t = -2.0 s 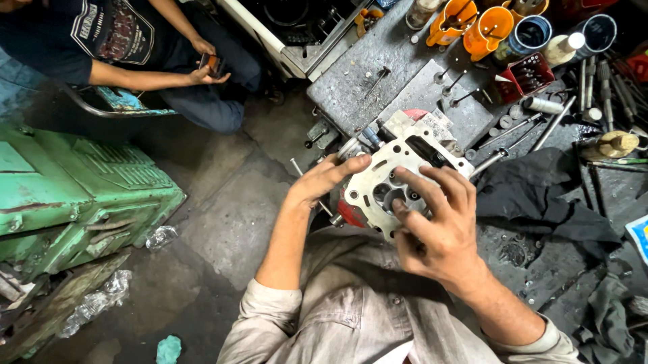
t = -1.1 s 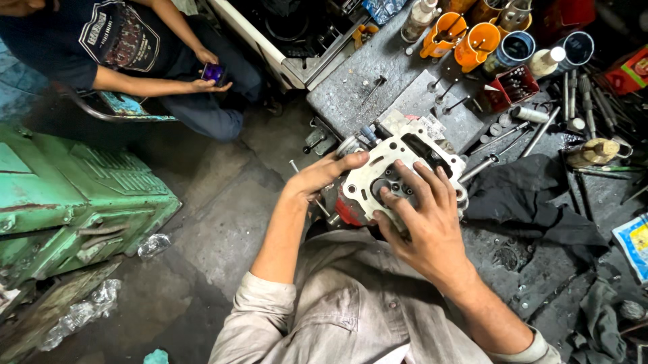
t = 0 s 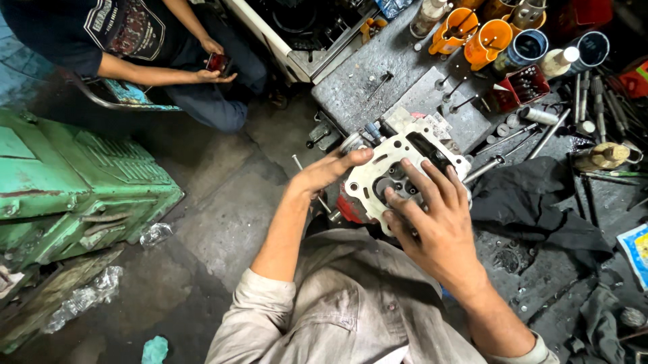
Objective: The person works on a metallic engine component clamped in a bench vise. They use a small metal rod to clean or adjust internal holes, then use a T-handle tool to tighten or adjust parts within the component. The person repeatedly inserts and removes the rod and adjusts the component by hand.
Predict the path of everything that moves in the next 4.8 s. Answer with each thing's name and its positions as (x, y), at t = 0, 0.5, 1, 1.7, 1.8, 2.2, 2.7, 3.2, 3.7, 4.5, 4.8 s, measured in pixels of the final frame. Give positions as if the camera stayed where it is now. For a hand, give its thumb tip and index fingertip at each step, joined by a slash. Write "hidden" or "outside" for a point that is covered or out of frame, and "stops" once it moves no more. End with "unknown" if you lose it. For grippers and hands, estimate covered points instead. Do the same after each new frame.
left hand: (365, 154)/(372, 153) (366, 154)/(368, 149) (359, 150)/(364, 153) (356, 146)/(358, 145) (356, 148)/(355, 146) (344, 144)/(347, 148) (342, 142)/(346, 144) (345, 146)/(354, 149) (355, 148)/(364, 150) (364, 159)/(371, 143) (364, 160)/(369, 145)
right hand: (384, 218)/(385, 192) (385, 217)/(384, 190) (386, 212)/(390, 179) (400, 210)/(407, 172) (400, 206)/(407, 172) (395, 209)/(402, 173) (394, 215)/(403, 177) (391, 212)/(392, 182) (385, 219)/(380, 191) (378, 217)/(377, 188) (378, 213)/(379, 190)

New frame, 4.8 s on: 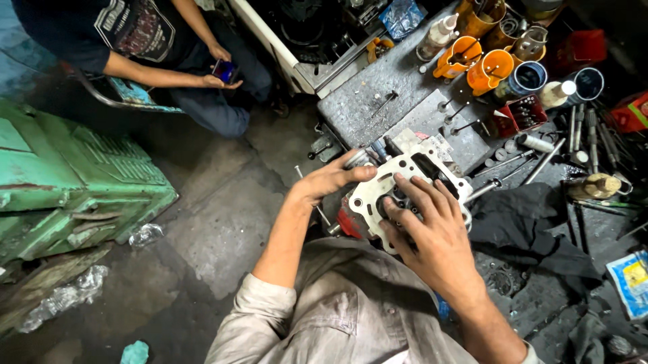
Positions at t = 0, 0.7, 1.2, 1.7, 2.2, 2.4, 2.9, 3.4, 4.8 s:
silver engine cylinder head: (408, 198) (414, 188) (421, 204) (409, 214) (410, 224) (412, 226) (393, 213) (405, 210) (411, 200)
small steel engine valve: hidden hidden (533, 177) (470, 149) (489, 182) (489, 191) (518, 135) (585, 148) (574, 140)
long thin metal rod: (476, 167) (476, 167) (476, 167) (476, 167) (476, 167) (476, 167) (476, 167) (476, 167) (494, 196)
left hand: (372, 172)/(376, 157) (369, 167)/(361, 149) (315, 179)/(316, 174) (358, 187)/(365, 157) (352, 196)/(365, 181) (351, 200)/(366, 187) (345, 186)/(353, 175) (361, 190)/(370, 173) (351, 184)/(353, 159)
right hand: (386, 226)/(388, 204) (638, 155)/(634, 154) (564, 190)/(578, 183) (498, 210)/(515, 208) (496, 227)/(503, 226) (491, 227)/(484, 225) (480, 197)/(489, 192) (478, 167)/(488, 158) (491, 206)/(497, 199)

